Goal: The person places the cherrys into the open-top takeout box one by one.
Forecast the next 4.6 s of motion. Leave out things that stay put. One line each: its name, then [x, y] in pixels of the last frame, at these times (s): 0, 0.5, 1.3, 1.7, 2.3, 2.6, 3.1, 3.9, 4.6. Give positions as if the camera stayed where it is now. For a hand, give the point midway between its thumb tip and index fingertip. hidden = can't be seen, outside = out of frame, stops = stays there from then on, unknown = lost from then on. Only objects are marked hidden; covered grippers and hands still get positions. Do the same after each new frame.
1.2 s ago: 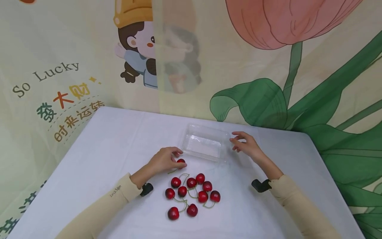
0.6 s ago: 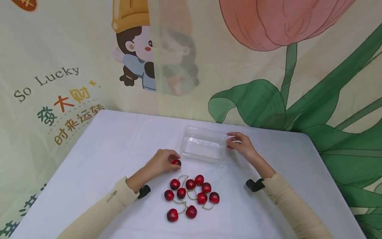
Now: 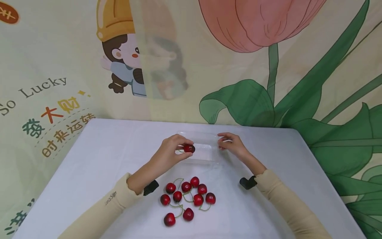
single red cherry: [189, 149] [206, 140] [207, 147] stops
left hand: [192, 151] [209, 142] [206, 149] [206, 150] [192, 161] [176, 176] [163, 210] [168, 228] [164, 224]

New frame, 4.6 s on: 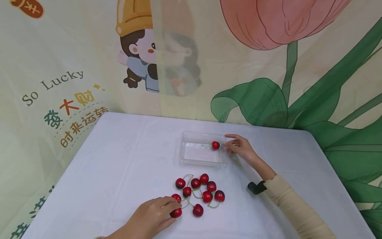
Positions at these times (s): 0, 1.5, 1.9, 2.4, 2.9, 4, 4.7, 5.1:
pair of red cherries: [176, 206] [209, 150] [216, 147] [215, 153] [215, 154] [210, 153] stops
left hand: [177, 215] [209, 154] [216, 151] [216, 156] [215, 157] [208, 156] [192, 167] [178, 178]

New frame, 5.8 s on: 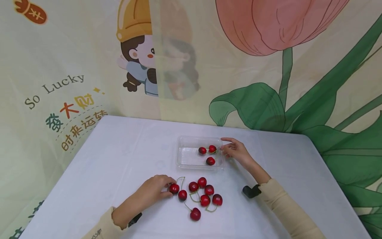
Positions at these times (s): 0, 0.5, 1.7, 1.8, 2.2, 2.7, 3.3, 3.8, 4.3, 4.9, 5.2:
pair of red cherries: [178, 192] [177, 191] [189, 155] [190, 154] [194, 155] [197, 155] [196, 158] stops
left hand: [172, 191] [170, 189] [183, 158] [184, 156] [190, 155] [192, 154] [190, 156] [190, 158] [191, 157] [193, 187] [194, 209]

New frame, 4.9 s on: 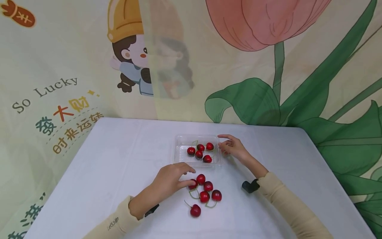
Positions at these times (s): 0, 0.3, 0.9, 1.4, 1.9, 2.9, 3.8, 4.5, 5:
single dark red cherry: [195, 211] [195, 211] [196, 211] [197, 210] [194, 177] [192, 155] [192, 158] stops
left hand: [193, 179] [196, 200] [196, 215] [197, 212] [193, 179] [192, 158] [192, 161] [192, 161] [196, 167]

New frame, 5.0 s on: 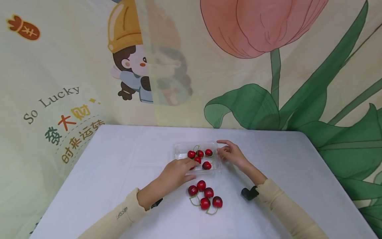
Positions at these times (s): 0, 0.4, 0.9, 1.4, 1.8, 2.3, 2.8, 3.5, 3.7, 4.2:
single dark red cherry: [193, 191] [193, 191] [193, 190] [191, 190] [190, 190] [193, 181] [196, 162] stops
left hand: [196, 173] [193, 190] [193, 192] [192, 192] [191, 193] [193, 183] [196, 164] [199, 164] [198, 165] [197, 168]

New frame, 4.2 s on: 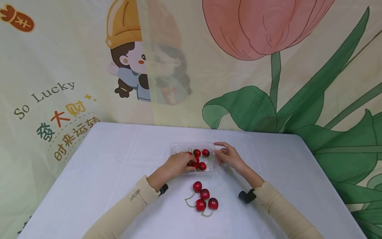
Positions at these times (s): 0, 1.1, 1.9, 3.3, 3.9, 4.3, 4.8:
pair of red cherries: [199, 196] [199, 196] [199, 196] [197, 197] [190, 168] [180, 155] [177, 157]
left hand: [194, 169] [192, 169] [193, 196] [191, 196] [184, 169] [177, 153] [174, 155]

